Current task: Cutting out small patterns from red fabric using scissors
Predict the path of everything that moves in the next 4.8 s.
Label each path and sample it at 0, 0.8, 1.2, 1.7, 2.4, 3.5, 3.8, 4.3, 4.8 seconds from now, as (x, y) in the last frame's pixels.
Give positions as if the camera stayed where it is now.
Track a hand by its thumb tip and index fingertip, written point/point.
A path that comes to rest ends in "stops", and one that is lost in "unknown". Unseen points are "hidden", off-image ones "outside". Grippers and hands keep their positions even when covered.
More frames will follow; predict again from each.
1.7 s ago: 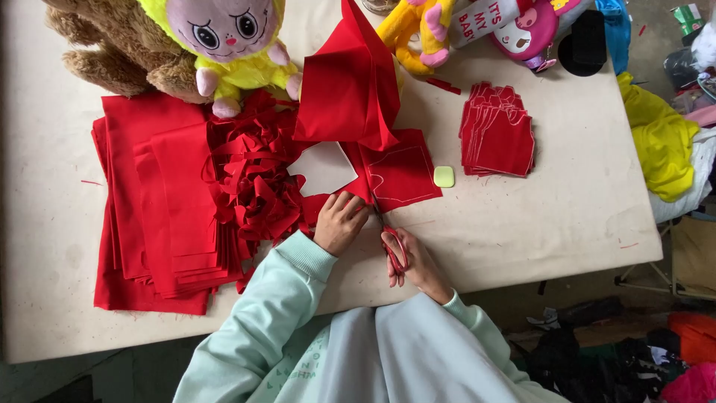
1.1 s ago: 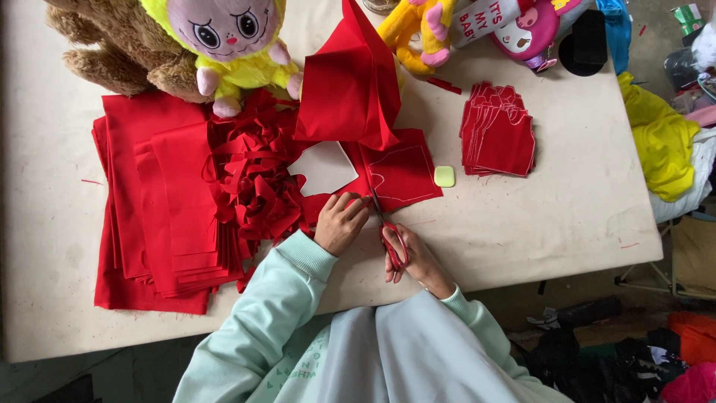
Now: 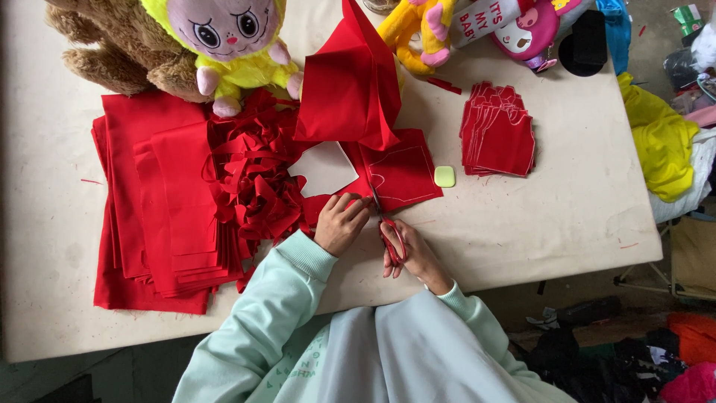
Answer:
red-handled scissors: (385, 226) (385, 225) (384, 223) (383, 222) (383, 220) (383, 218) (383, 216) stops
right hand: (382, 222)/(382, 240) (381, 222)/(382, 239) (380, 219)/(381, 236) (378, 221)/(381, 235) (379, 216)/(380, 233) (377, 214)/(380, 230) (376, 211)/(379, 228) stops

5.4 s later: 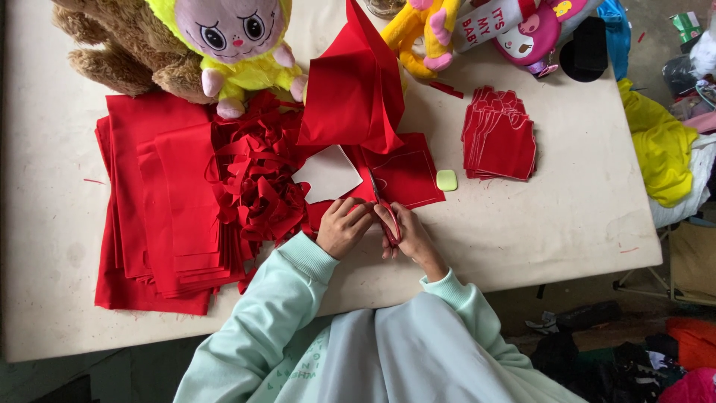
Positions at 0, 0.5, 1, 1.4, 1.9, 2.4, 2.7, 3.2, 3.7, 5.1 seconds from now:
red-handled scissors: (383, 209) (383, 208) (382, 207) (390, 221) (440, 208) (470, 179) (466, 182) (446, 188) (460, 201) (471, 187)
chalk-outlined red fabric piece: (406, 180) (406, 180) (406, 180) (406, 180) (406, 180) (406, 183) (407, 183) (398, 184) (391, 209) (393, 204)
left hand: (375, 211)/(367, 220) (376, 211)/(367, 220) (374, 212)/(367, 221) (373, 215)/(368, 200) (355, 208)/(356, 179) (381, 229)/(384, 207) (379, 223)/(375, 192) (367, 205)/(372, 196) (372, 228)/(372, 223) (409, 254)/(411, 221)
right hand: (376, 206)/(380, 224) (375, 204)/(379, 224) (376, 202)/(380, 222) (391, 219)/(388, 237) (438, 213)/(433, 219) (464, 180)/(462, 178) (457, 183)/(461, 178) (437, 194)/(442, 189) (464, 219)/(464, 195) (476, 201)/(481, 196)

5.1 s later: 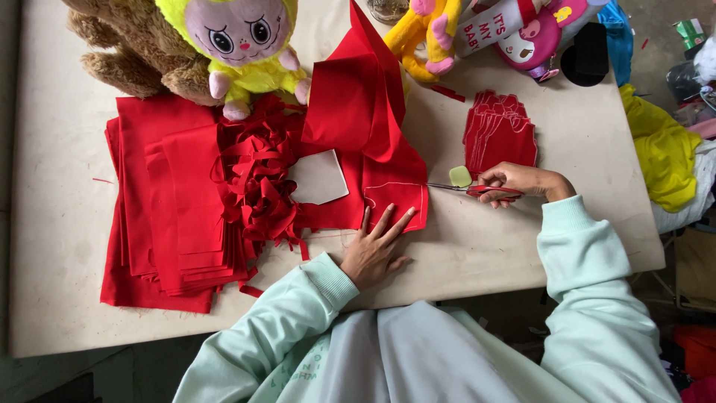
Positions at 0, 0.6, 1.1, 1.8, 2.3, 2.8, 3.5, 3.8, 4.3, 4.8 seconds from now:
red-handled scissors: (473, 190) (469, 188) (465, 185) (467, 185) (464, 185) (463, 185) (459, 185) (458, 183) stops
right hand: (478, 204)/(483, 200) (470, 201)/(475, 198) (466, 196)/(472, 194) (469, 195)/(473, 195) (465, 196)/(470, 196) (468, 196)/(473, 193) (460, 193)/(465, 194) (461, 193)/(468, 192) (459, 195)/(466, 194) (454, 191)/(460, 192)

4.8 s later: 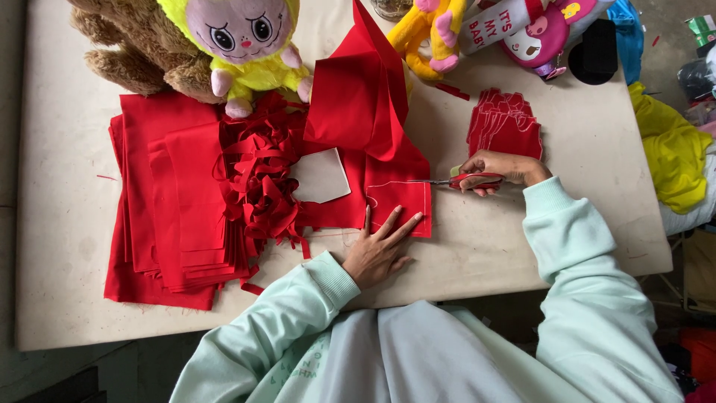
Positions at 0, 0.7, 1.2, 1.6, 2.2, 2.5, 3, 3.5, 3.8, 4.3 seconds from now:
red-handled scissors: (456, 181) (455, 182) (452, 183) (451, 181) (447, 182) (446, 181) (446, 181) (441, 180) stops
right hand: (456, 190)/(463, 191) (459, 194)/(466, 192) (453, 193)/(461, 192) (451, 189)/(460, 192) (449, 193)/(457, 193) (446, 190)/(454, 191) (449, 193)/(457, 191) (442, 190)/(450, 191) stops

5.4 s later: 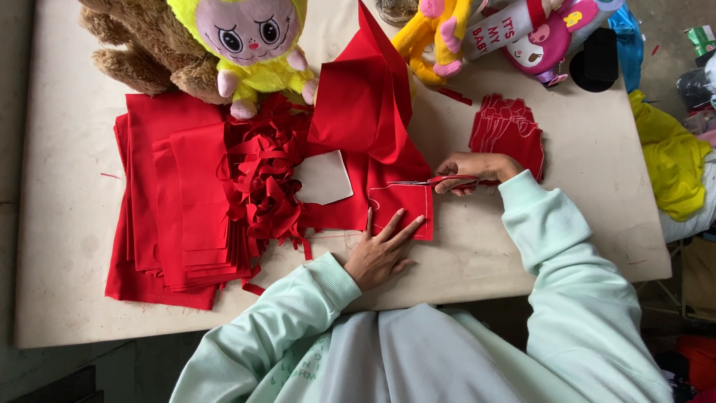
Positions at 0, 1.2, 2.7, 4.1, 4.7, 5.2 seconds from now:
red-handled scissors: (434, 182) (431, 181) (425, 181) (419, 181) stops
right hand: (435, 195)/(445, 193) (433, 190)/(444, 189) (427, 194)/(435, 191) (419, 192)/(433, 189) stops

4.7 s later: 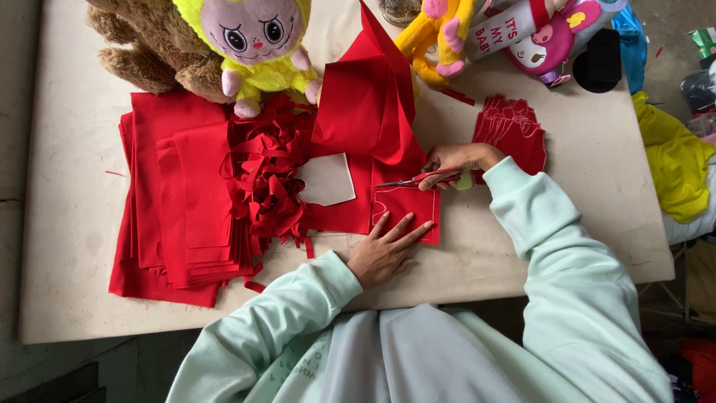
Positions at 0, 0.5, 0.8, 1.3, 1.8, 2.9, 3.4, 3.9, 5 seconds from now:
red-handled scissors: (418, 180) (417, 180) (416, 180) (416, 181) (415, 180) (433, 189) (428, 180) (429, 189) (410, 216)
chalk-outlined red fabric piece: (406, 214) (406, 215) (406, 215) (406, 216) (408, 218) (410, 219) (384, 190) (363, 168) (353, 162)
left hand: (410, 259)/(425, 236) (411, 259)/(424, 236) (411, 258)/(425, 237) (411, 259)/(423, 238) (412, 260)/(427, 240) (396, 217)/(398, 183) (372, 194)/(338, 155) (371, 186)/(368, 157) (372, 189)/(352, 150)
right hand: (419, 192)/(431, 186) (417, 193)/(430, 188) (415, 192)/(430, 189) (415, 193)/(429, 190) (412, 193)/(426, 190) (409, 207)/(419, 182) (400, 188)/(415, 177) (406, 197)/(399, 186) (405, 250)/(398, 231)

